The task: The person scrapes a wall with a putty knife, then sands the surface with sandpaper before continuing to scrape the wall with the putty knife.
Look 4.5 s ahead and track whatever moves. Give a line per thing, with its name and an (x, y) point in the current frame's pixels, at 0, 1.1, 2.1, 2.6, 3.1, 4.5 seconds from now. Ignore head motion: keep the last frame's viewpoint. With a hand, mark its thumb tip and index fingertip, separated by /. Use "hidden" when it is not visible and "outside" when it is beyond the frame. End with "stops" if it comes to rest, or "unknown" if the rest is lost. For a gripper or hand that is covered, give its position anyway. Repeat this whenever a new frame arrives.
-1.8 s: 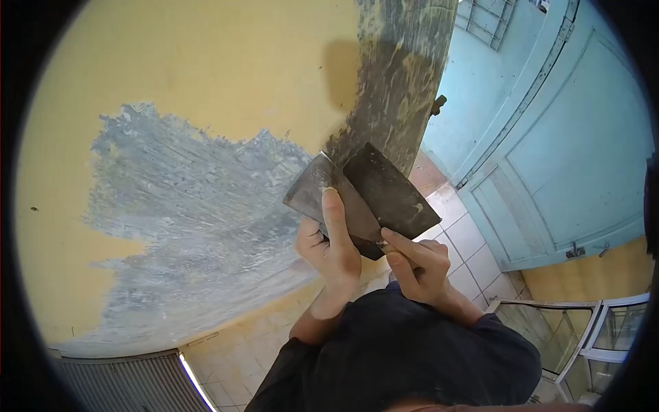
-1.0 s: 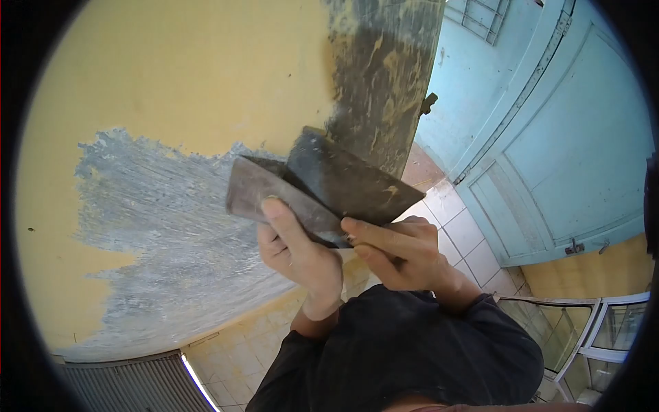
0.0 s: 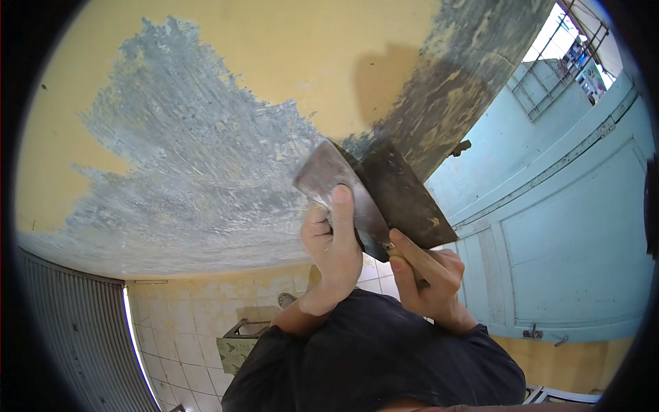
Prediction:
metal putty knife with wooden handle: (358, 206) (373, 207) (356, 205) (374, 206) (372, 205) (392, 203)
dark wide flat scraper blade: (401, 199) (412, 207) (398, 200) (411, 206) (410, 206) (428, 206)
left hand: (329, 194)/(349, 212) (348, 190)/(365, 214) (330, 185)/(354, 197) (348, 187)/(367, 195) (344, 183)/(369, 191) (369, 183)/(383, 192)
right hand: (396, 258)/(394, 232) (408, 256)/(409, 231) (398, 255)/(397, 228) (410, 253)/(412, 228) (408, 255)/(407, 231) (422, 251)/(424, 227)

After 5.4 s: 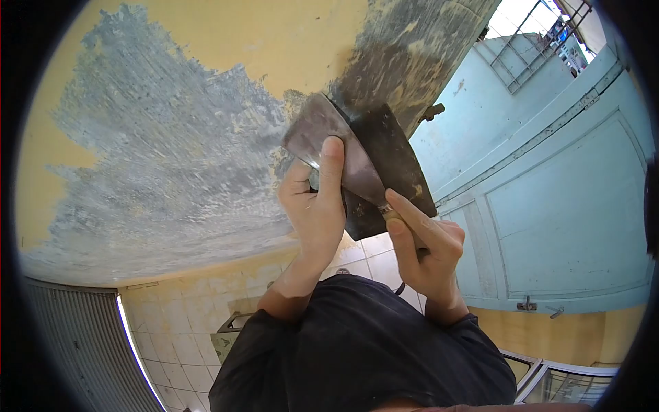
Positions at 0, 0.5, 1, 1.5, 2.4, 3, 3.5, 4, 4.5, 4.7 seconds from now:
metal putty knife with wooden handle: (352, 167) (352, 166) (350, 157) (349, 157) (342, 155) (353, 157) (362, 163) (343, 156) (352, 160) (357, 163)
dark wide flat scraper blade: (384, 169) (349, 200) (360, 208) (364, 213) (358, 212) (366, 215) (372, 220) (362, 215) (365, 220) (370, 221)
left hand: (327, 144)/(343, 171) (306, 160)/(307, 187) (338, 163)/(339, 184) (341, 160)/(344, 188) (337, 161)/(345, 183) (346, 160)/(343, 191) (349, 160)/(346, 197) (331, 158)/(339, 186) (343, 160)/(351, 185) (344, 166)/(351, 190)
right hand: (395, 221)/(396, 192) (399, 222)/(398, 190) (399, 210)/(398, 179) (400, 208)/(396, 178) (396, 209)/(393, 181) (403, 209)/(401, 182) (407, 215)/(405, 188) (399, 210)/(397, 181) (401, 212)/(400, 183) (404, 216)/(403, 187)

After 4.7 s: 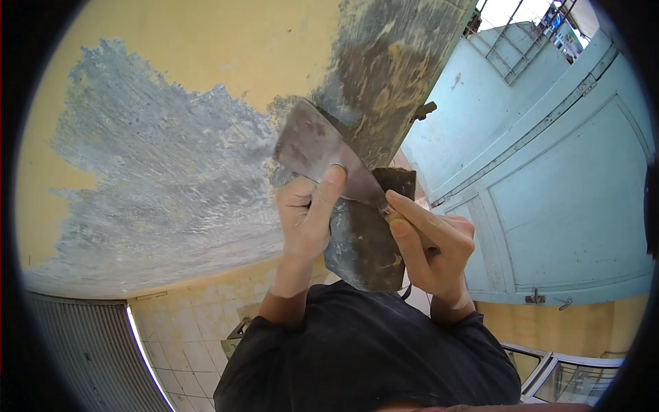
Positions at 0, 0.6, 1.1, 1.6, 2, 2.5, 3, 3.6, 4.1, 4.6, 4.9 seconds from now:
metal putty knife with wooden handle: (347, 170) (345, 168) (343, 169) (349, 161) (332, 160) (338, 163) (339, 168) (341, 165) (331, 159) (340, 158) (344, 158)
left hand: (335, 174)/(344, 196) (331, 167)/(335, 199) (328, 168)/(332, 204) (336, 166)/(335, 198) (321, 163)/(328, 196) (326, 166)/(333, 196) (330, 169)/(339, 196) (329, 166)/(332, 198) (326, 162)/(334, 190) (329, 165)/(337, 188) (330, 160)/(338, 186)

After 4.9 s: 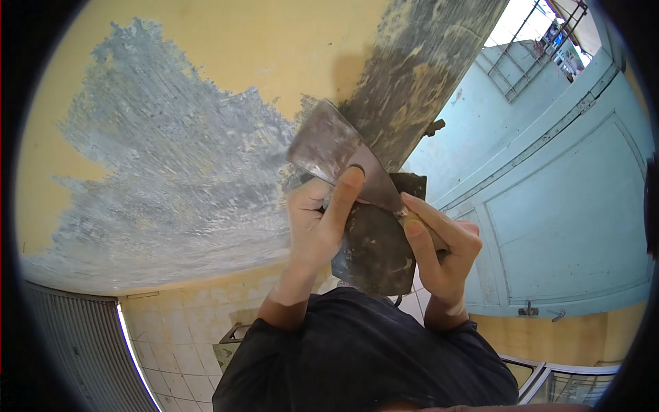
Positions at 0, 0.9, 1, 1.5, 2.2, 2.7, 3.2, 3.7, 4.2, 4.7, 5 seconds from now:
metal putty knife with wooden handle: (362, 170) (369, 173) (368, 170) (362, 171) (396, 175) (390, 172) (398, 166) (400, 161) (405, 159) (398, 169) (399, 168)
dark wide flat scraper blade: (375, 231) (381, 231) (381, 228) (374, 232) (380, 229) (369, 224) (379, 223) (380, 216) (381, 217) (373, 223) (373, 223)
left hand: (350, 171)/(355, 196) (359, 172)/(363, 199) (356, 170)/(361, 197) (345, 168)/(348, 200) (382, 167)/(382, 194) (380, 157)/(368, 187) (391, 141)/(379, 180) (386, 136)/(375, 174) (390, 133)/(389, 171) (384, 145)/(383, 178) (390, 140)/(381, 179)
right hand: (410, 220)/(408, 196) (415, 223)/(413, 197) (415, 220)/(413, 195) (409, 226)/(407, 199) (423, 229)/(432, 197) (406, 241)/(412, 197) (415, 240)/(419, 196) (411, 230)/(419, 189) (414, 232)/(425, 190) (407, 244)/(416, 198) (407, 247)/(417, 199)

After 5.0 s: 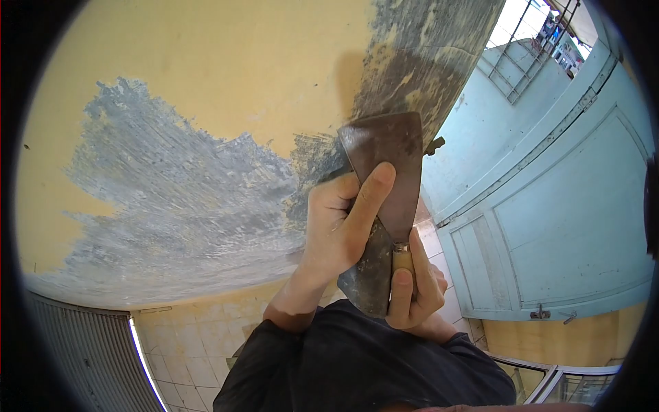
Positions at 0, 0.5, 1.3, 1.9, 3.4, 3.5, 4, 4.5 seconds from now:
metal putty knife with wooden handle: (395, 197) (394, 200) (392, 200) (389, 203) (385, 197) (384, 200) (387, 192) (383, 204)
left hand: (385, 171)/(378, 209) (381, 174)/(379, 210) (378, 174)/(374, 211) (376, 177)/(372, 217) (373, 171)/(374, 212) (371, 176)/(369, 216) (372, 164)/(375, 202) (370, 175)/(367, 213)
right hand: (406, 273)/(415, 225) (404, 276)/(414, 229) (403, 271)/(412, 227) (396, 268)/(406, 232) (394, 269)/(409, 227) (392, 270)/(406, 229) (396, 268)/(412, 226) (391, 273)/(406, 231)

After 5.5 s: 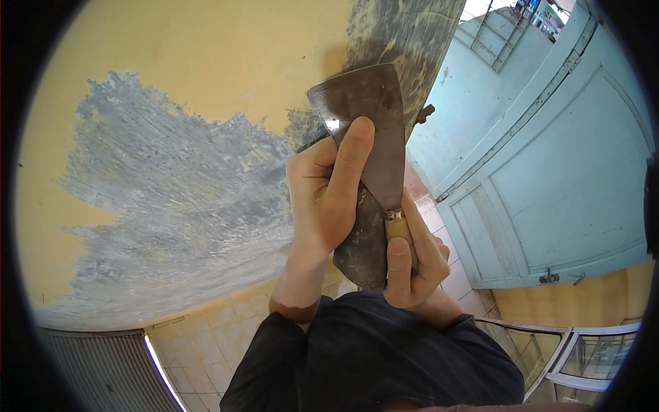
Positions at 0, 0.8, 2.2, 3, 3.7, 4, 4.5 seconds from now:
metal putty knife with wooden handle: (379, 157) (376, 156) (375, 170) (369, 169) (367, 171) (365, 172) (361, 167)
dark wide flat scraper blade: (366, 221) (362, 220) (357, 228) (352, 226) stops
left hand: (360, 126)/(369, 171) (354, 126)/(362, 174) (356, 144)/(358, 188) (348, 143)/(352, 188) (343, 150)/(346, 193) (346, 146)/(346, 196) (337, 140)/(338, 192)
right hand: (396, 237)/(408, 190) (394, 235)/(405, 189) (389, 243)/(401, 198) (383, 245)/(395, 200) (383, 245)/(393, 199) stops

